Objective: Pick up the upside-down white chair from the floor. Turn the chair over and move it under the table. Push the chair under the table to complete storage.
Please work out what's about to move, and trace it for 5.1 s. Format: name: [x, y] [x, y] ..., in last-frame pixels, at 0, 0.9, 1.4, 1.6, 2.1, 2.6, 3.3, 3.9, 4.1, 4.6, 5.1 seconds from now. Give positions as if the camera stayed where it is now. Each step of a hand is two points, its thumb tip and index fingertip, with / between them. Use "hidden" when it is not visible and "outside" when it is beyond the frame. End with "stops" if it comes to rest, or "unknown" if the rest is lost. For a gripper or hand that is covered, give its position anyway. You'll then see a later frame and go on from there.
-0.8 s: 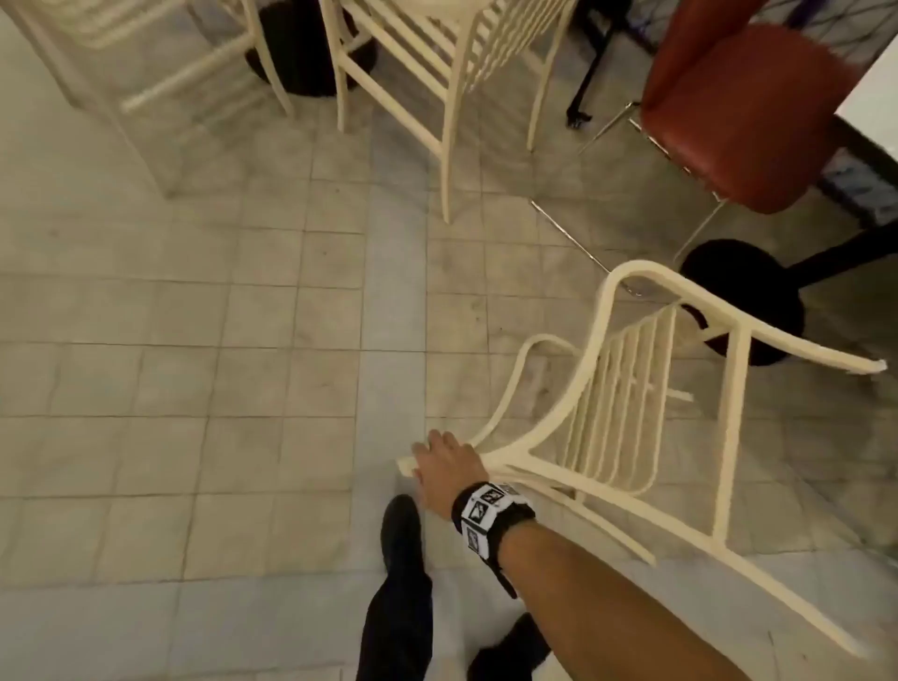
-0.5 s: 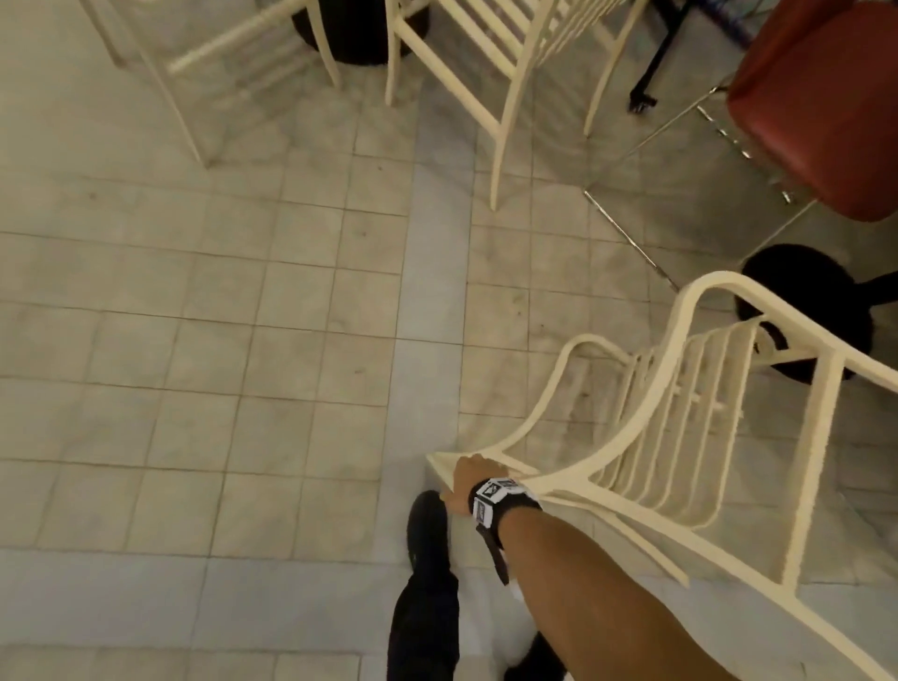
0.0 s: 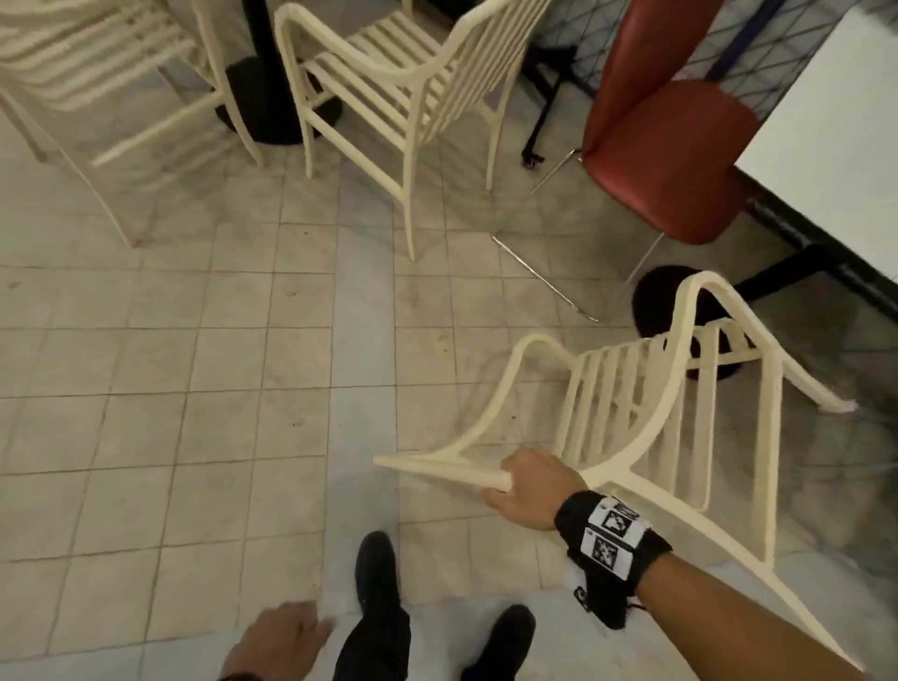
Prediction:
cream slatted armchair: hidden outside outside [864, 605] [831, 603] [856, 551] outside [884, 459] [895, 411] outside outside

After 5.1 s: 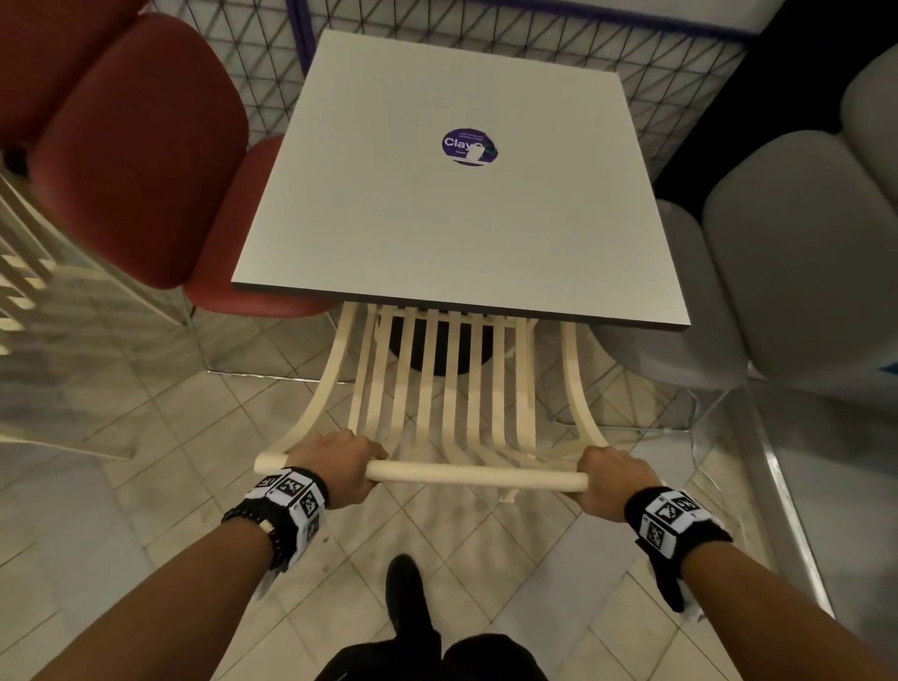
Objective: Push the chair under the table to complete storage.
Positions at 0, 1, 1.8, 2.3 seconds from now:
left hand: [381, 479]/[387, 462] [355, 483]/[357, 472] [367, 487]/[349, 477] [369, 490]/[355, 478]
right hand: [562, 493]/[582, 484] [576, 495]/[577, 490] [576, 492]/[590, 491] [583, 494]/[593, 491]

